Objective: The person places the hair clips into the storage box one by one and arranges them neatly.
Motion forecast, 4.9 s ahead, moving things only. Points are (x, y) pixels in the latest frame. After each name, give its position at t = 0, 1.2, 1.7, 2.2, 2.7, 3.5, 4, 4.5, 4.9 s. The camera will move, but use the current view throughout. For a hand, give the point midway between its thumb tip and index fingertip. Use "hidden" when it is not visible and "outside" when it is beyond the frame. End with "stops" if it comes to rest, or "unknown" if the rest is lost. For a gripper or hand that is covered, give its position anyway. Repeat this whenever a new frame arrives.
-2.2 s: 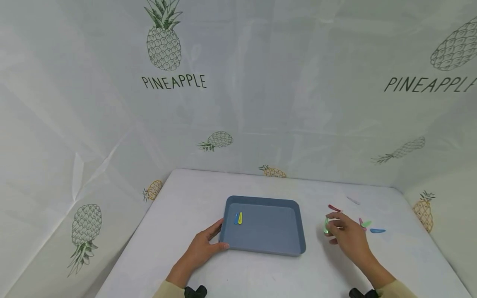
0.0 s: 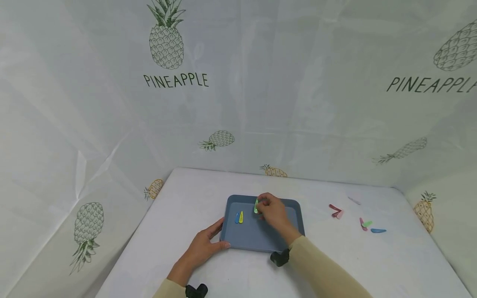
green hair clip: (256, 206) (246, 216) stops
right hand: (259, 205) (248, 214) (246, 216) (246, 218) (246, 217) (246, 213) (248, 207) (262, 199) (302, 200)

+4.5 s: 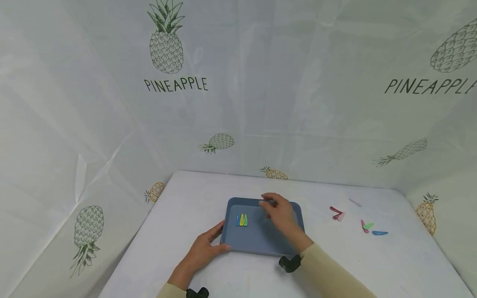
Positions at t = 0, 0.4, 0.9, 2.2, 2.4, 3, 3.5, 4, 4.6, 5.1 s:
light pink hair clip: (341, 217) (341, 217) (341, 217) (341, 217) (341, 217) (345, 224) (345, 224) (345, 224) (347, 224) (351, 225)
right hand: (262, 202) (302, 202) (341, 218) (353, 222) (354, 222) (350, 227) (349, 227) (349, 228) (351, 227) (358, 222)

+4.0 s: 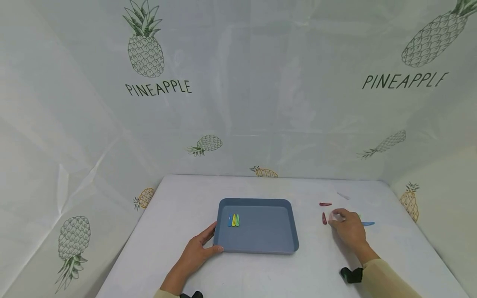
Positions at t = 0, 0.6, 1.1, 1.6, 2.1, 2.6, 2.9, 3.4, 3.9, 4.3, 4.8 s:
light pink hair clip: (331, 217) (332, 217) (336, 217) (330, 213) (311, 207) (288, 205) (275, 206) (260, 207) (249, 209) (248, 213) (249, 214)
right hand: (338, 221) (339, 219) (345, 214) (336, 206) (317, 201) (293, 200) (280, 201) (264, 203) (254, 207) (252, 212) (253, 212)

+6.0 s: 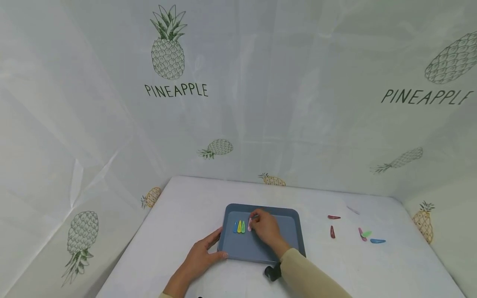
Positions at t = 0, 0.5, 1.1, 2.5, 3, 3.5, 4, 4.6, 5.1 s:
right hand: (253, 223) (251, 226) (249, 227) (249, 227) (249, 226) (259, 216) (297, 212) (343, 223) (343, 230)

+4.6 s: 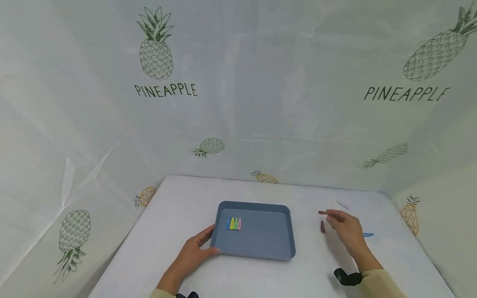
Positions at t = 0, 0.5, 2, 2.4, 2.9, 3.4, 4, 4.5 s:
dark red hair clip: (323, 227) (323, 227) (320, 226) (318, 226) (319, 224) (323, 223) (313, 215) (298, 211)
right hand: (332, 217) (332, 225) (326, 229) (324, 229) (324, 226) (329, 224) (318, 215) (302, 210)

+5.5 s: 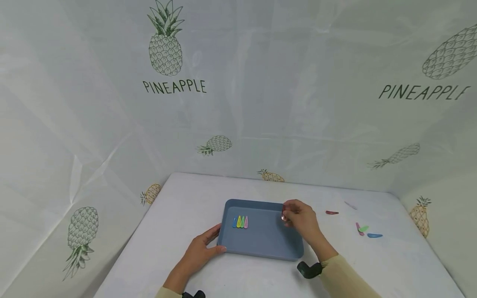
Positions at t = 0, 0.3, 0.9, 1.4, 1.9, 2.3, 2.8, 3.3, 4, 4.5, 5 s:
dark red hair clip: (283, 213) (277, 214) (264, 215) (255, 218) (253, 220) (251, 221) stops
right hand: (287, 212) (281, 212) (266, 213) (257, 216) (255, 219) (254, 220) stops

